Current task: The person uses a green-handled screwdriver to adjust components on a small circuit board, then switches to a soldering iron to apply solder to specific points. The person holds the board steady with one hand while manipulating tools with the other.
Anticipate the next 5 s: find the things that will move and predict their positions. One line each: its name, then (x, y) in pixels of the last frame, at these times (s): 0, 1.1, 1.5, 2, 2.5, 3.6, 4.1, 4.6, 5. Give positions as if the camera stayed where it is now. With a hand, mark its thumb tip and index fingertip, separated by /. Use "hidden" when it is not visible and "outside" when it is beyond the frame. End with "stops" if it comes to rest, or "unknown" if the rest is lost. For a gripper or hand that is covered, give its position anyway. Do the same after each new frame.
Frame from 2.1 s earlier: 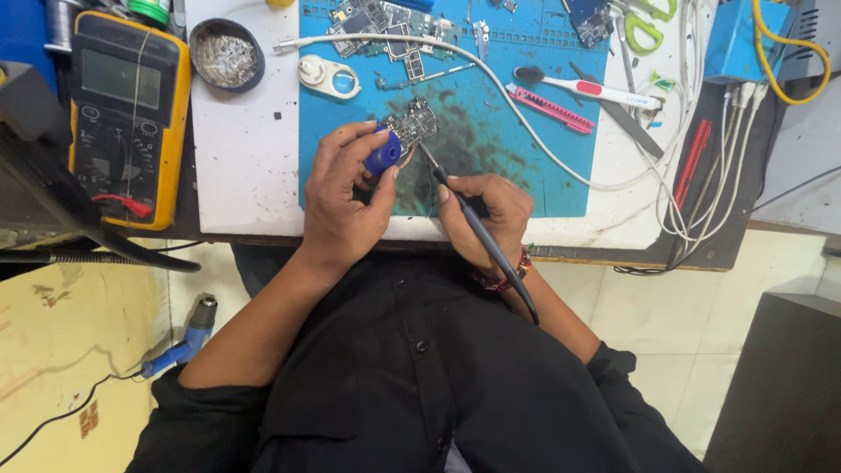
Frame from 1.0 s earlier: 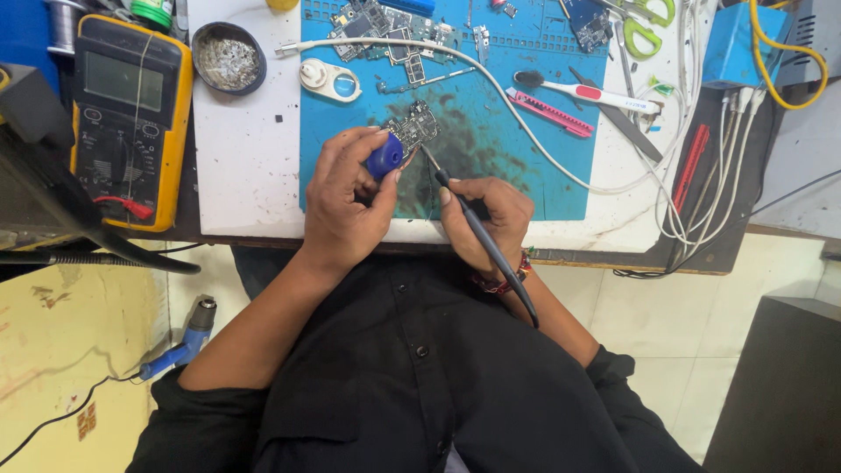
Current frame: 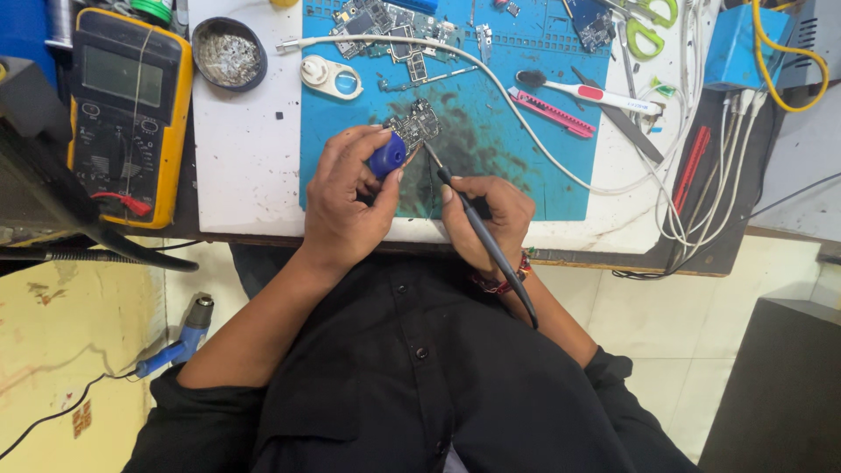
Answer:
blue plastic cone with round base: (386, 158) (316, 134) stops
left hand: (397, 176)/(386, 136) (348, 160)/(325, 121) (403, 180)/(405, 153) (409, 192)/(415, 173) (412, 193)/(415, 173) stops

